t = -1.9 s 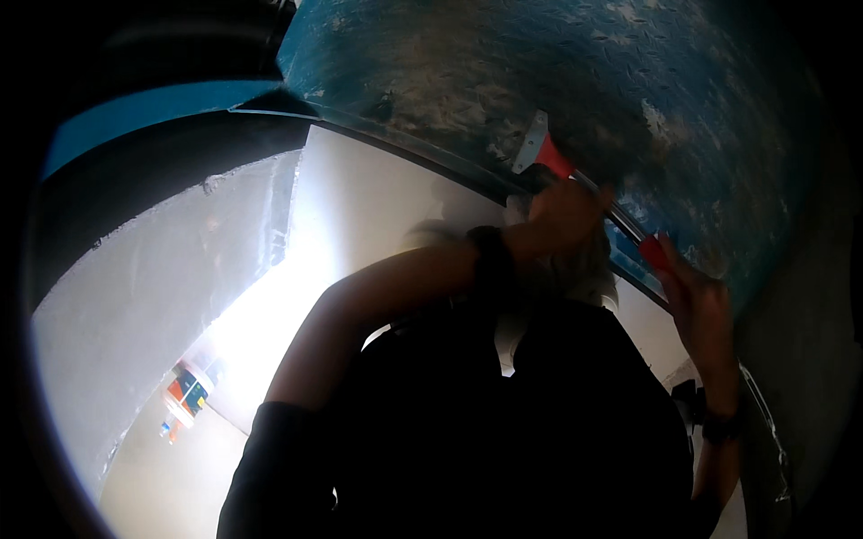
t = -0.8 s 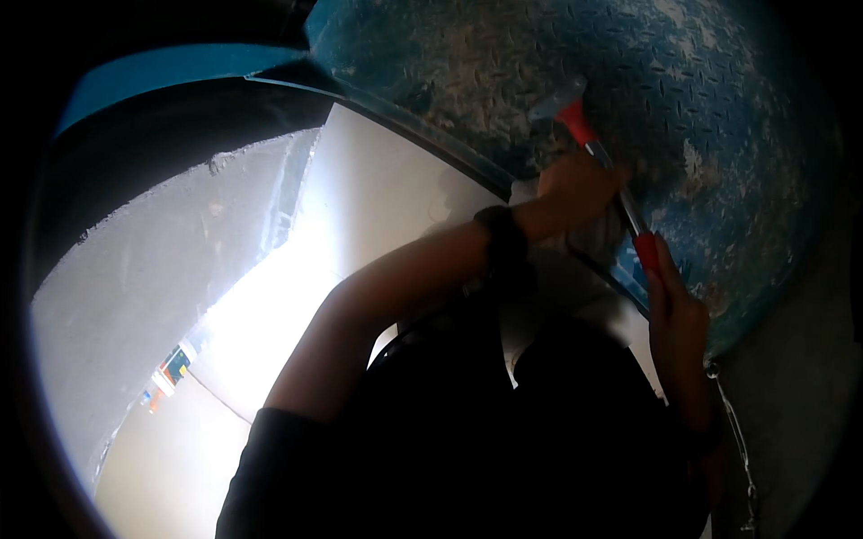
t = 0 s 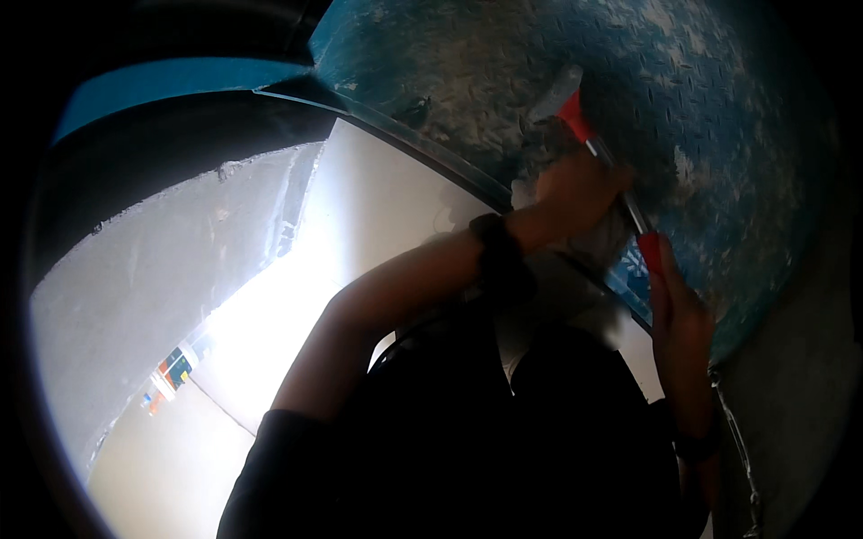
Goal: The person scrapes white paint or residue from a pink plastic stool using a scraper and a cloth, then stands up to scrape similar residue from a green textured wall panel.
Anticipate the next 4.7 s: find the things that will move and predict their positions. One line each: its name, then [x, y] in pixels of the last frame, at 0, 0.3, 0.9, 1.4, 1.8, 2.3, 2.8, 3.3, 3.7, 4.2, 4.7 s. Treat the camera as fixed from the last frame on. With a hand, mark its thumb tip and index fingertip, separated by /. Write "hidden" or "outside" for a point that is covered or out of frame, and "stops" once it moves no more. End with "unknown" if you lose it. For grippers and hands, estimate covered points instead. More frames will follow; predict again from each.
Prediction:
red-handled metal scraper: [619, 181] [615, 144] [615, 138] [611, 118] [579, 133] [579, 134] [576, 154] [569, 143] [582, 166] [721, 166] [743, 172]
dirty gray-white cloth: [588, 243] [579, 206] [579, 191] [580, 174] [551, 201] [550, 196] [548, 203] [543, 200] [551, 215] [450, 162] [371, 10]
left hand: [628, 179]/[600, 179] [607, 142]/[585, 136] [610, 141]/[592, 137] [607, 109]/[587, 117] [575, 133]/[565, 130] [571, 137]/[570, 129] [570, 139]/[557, 145] [564, 144]/[555, 138] [575, 160]/[571, 160] [417, 81]/[428, 69] [380, 10]/[354, 9]
right hand: [657, 278]/[669, 233] [641, 217]/[646, 179] [658, 212]/[663, 178] [650, 195]/[653, 162] [621, 210]/[622, 169] [628, 211]/[630, 169] [616, 235]/[622, 195] [604, 238]/[610, 192] [619, 253]/[627, 211] [725, 252]/[729, 233] [752, 247]/[749, 236]

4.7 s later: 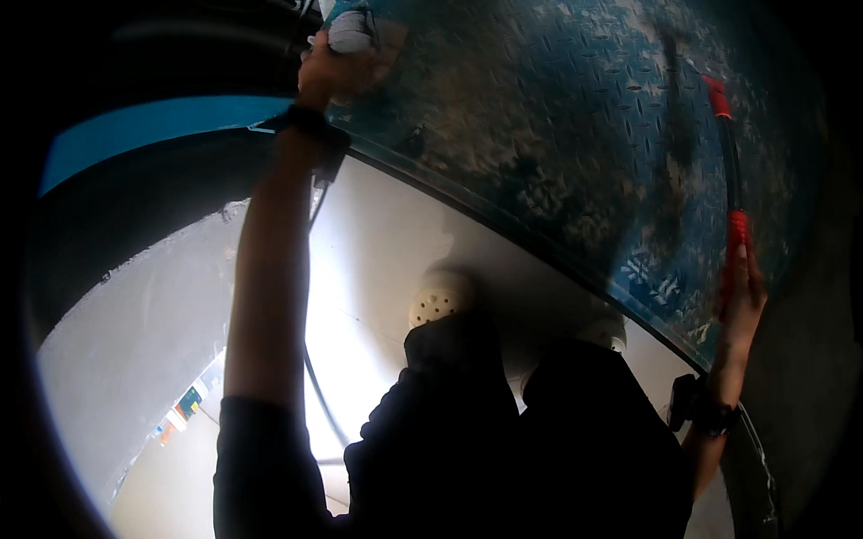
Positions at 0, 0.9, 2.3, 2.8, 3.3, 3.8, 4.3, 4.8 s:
red-handled metal scraper: [734, 172] [763, 191] [777, 291] [790, 310] [795, 274] [777, 275] [789, 312] [781, 288]
dirty gray-white cloth: [359, 38] [603, 223] [499, 122] [674, 227] [323, 4] [423, 39] [723, 271] [604, 78]
left hand: [367, 38]/[341, 37] [611, 239]/[617, 214] [530, 163]/[518, 128] [686, 237]/[666, 180] [347, 24]/[300, 7] [450, 64]/[403, 33] [728, 273]/[721, 228] [621, 63]/[589, 44]
right hand: [747, 246]/[744, 234] [756, 263]/[753, 250] [751, 338]/[749, 322] [760, 356]/[758, 341] [765, 334]/[764, 316] [758, 332]/[757, 319] [758, 357]/[759, 344] [760, 333]/[761, 312]

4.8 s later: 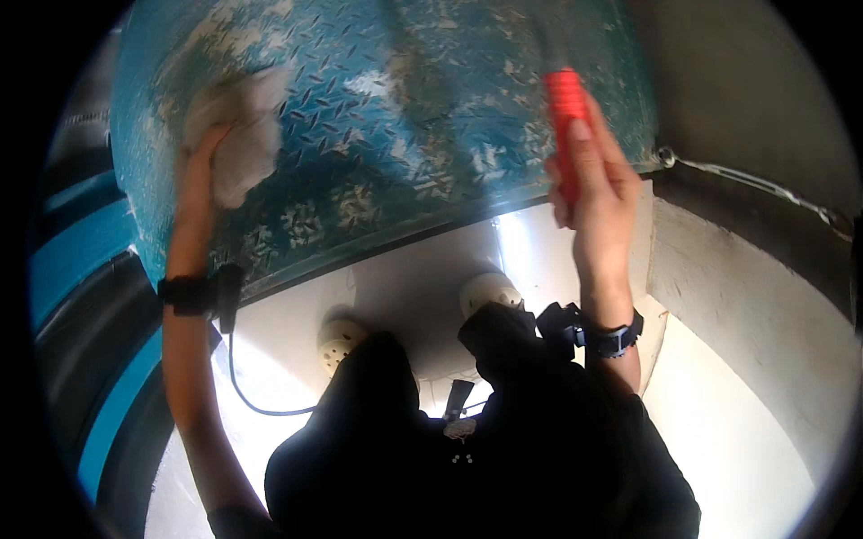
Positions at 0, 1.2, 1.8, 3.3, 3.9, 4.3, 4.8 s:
red-handled metal scraper: [558, 54] [652, 137] [618, 337] [635, 283] [628, 243] [629, 226] [622, 198]
dirty gray-white cloth: [243, 132] [383, 160] [313, 161] [316, 185] [330, 176] stops
left hand: [222, 124]/[220, 123] [397, 159]/[364, 115] [313, 150]/[290, 130] [307, 185]/[290, 167] [338, 194]/[313, 139] [337, 188]/[316, 139] [333, 181]/[313, 137]
right hand: [579, 133]/[577, 104] [662, 214]/[663, 188] [606, 388]/[620, 370] [635, 334]/[648, 316] [643, 289]/[648, 258] [651, 267]/[652, 236] [641, 264]/[643, 229]

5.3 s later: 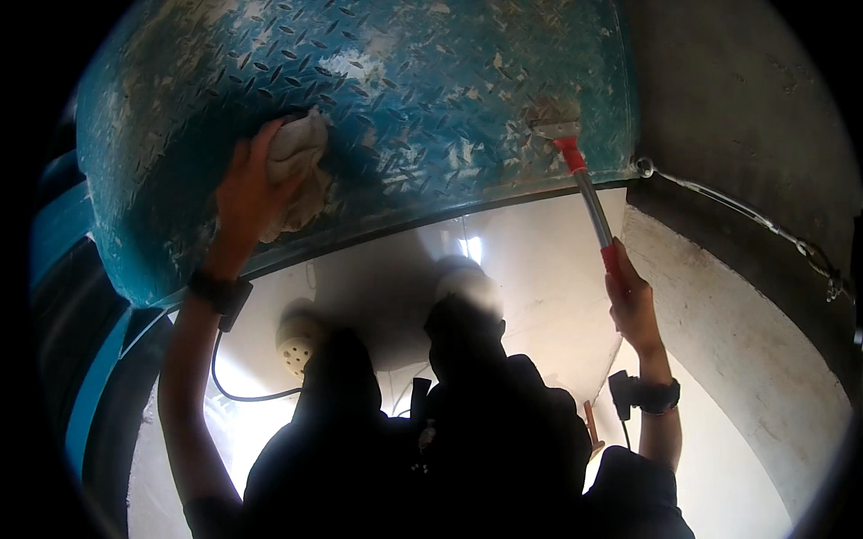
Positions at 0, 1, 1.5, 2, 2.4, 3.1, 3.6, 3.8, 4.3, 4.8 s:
red-handled metal scraper: [596, 216] [551, 146] [504, 123] [540, 147] [554, 153] [530, 172] [534, 186] [527, 192] [478, 240] [487, 218]
dirty gray-white cloth: [297, 168] [372, 195] [417, 203] [499, 216] [518, 218] [477, 265] [457, 294] [455, 308] [301, 306] [410, 301]
left hand: [297, 171]/[282, 122] [359, 193]/[355, 143] [436, 207]/[417, 146] [491, 201]/[500, 162] [514, 190]/[510, 156] [475, 235]/[464, 219] [492, 267]/[463, 241] [486, 281]/[462, 258] [413, 313]/[391, 295] [417, 278]/[394, 258]
right hand: [614, 276]/[619, 241] [535, 188]/[531, 146] [464, 133]/[456, 100] [495, 146]/[511, 129] [501, 143]/[521, 131] [496, 180]/[507, 169] [499, 192]/[502, 174] [490, 202]/[491, 182] [438, 274]/[447, 250] [446, 230]/[447, 201]

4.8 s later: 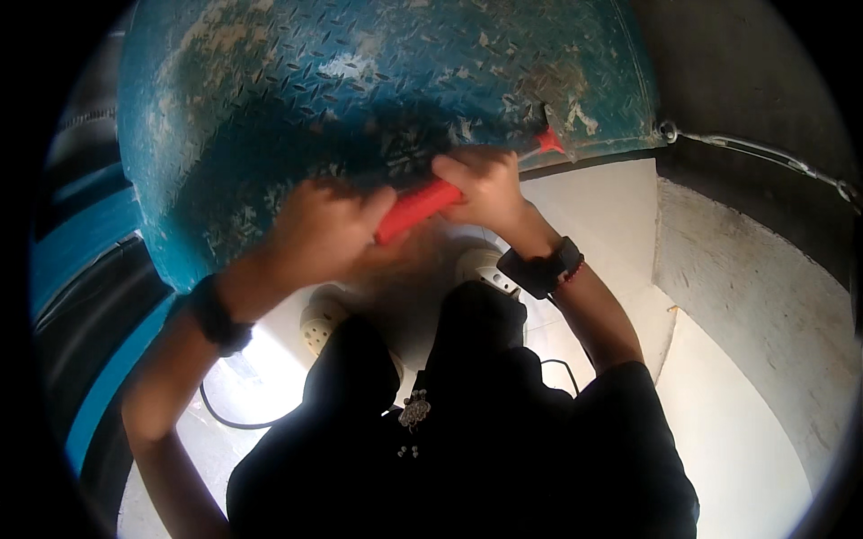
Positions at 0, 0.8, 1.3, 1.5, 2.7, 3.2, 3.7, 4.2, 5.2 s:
red-handled metal scraper: [472, 181] [440, 110] [473, 54] [477, 18] hidden [489, 18] [438, 168] [447, 146] [462, 198]
dirty gray-white cloth: [391, 263] [350, 175] [368, 89] [368, 56] [520, 26] [424, 110] [375, 269] [377, 241] [361, 284]
left hand: [398, 240]/[373, 220] [357, 98]/[341, 87] [397, 7]/[378, 6] outside outside [478, 10]/outside [383, 220]/[355, 203] [385, 201]/[351, 193] [389, 253]/[358, 235]
right hand: [442, 201]/[434, 170] [400, 109]/[406, 86] [424, 47]/[416, 26] [428, 13]/outside outside [468, 49]/[462, 26] [419, 181]/[408, 168] [420, 168]/[410, 152] [440, 210]/[432, 187]

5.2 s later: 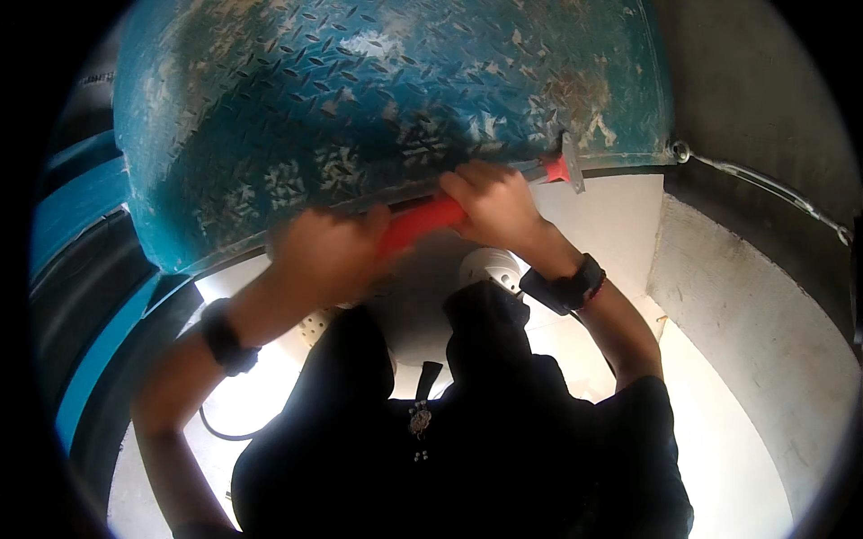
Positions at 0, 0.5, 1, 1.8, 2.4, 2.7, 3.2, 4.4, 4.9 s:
red-handled metal scraper: [483, 198] [510, 189] [521, 174] [542, 150] [543, 157] [561, 147] [574, 155] [550, 190] [553, 201]
dirty gray-white cloth: [371, 280] [305, 232] [407, 265] [445, 239] [329, 209] hidden hidden hidden [386, 256]
left hand: [404, 250]/[371, 227] [445, 241]/[410, 215] [454, 218]/[416, 197] [481, 189]/[435, 172] [495, 226]/[456, 208] [509, 213]/[477, 193] [532, 209]/[501, 183] [531, 298]/[474, 265] [531, 296]/[482, 277]
right hand: [455, 207]/[451, 182] [479, 196]/[481, 178] [487, 182]/[492, 161] [496, 159]/[503, 137] [503, 173]/[508, 149] [515, 164]/[522, 142] [527, 160]/[539, 140] [516, 214]/[520, 197] [520, 221]/[524, 204]

